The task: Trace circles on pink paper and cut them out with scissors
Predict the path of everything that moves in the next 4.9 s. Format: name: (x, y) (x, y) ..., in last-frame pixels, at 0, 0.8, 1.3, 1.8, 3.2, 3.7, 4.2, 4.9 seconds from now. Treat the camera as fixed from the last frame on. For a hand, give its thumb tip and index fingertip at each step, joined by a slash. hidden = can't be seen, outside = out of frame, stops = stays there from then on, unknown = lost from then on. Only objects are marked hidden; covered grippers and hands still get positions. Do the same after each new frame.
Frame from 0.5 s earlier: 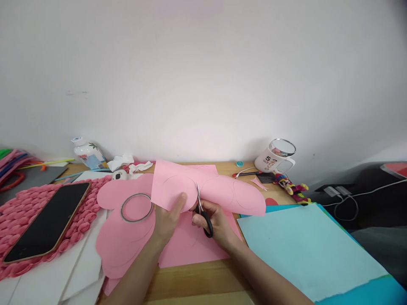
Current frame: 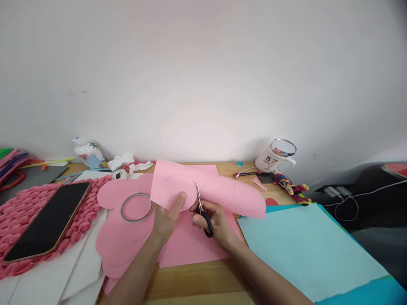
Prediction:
pink paper sheet with traced circles: (210, 186) (211, 185) (213, 185) (213, 184) (217, 186) (219, 182) stops
left hand: (183, 192)/(176, 182) (189, 193)/(186, 199) (191, 194)/(185, 192) (190, 194)/(185, 195) (193, 197)/(185, 188) (193, 199)/(183, 185) stops

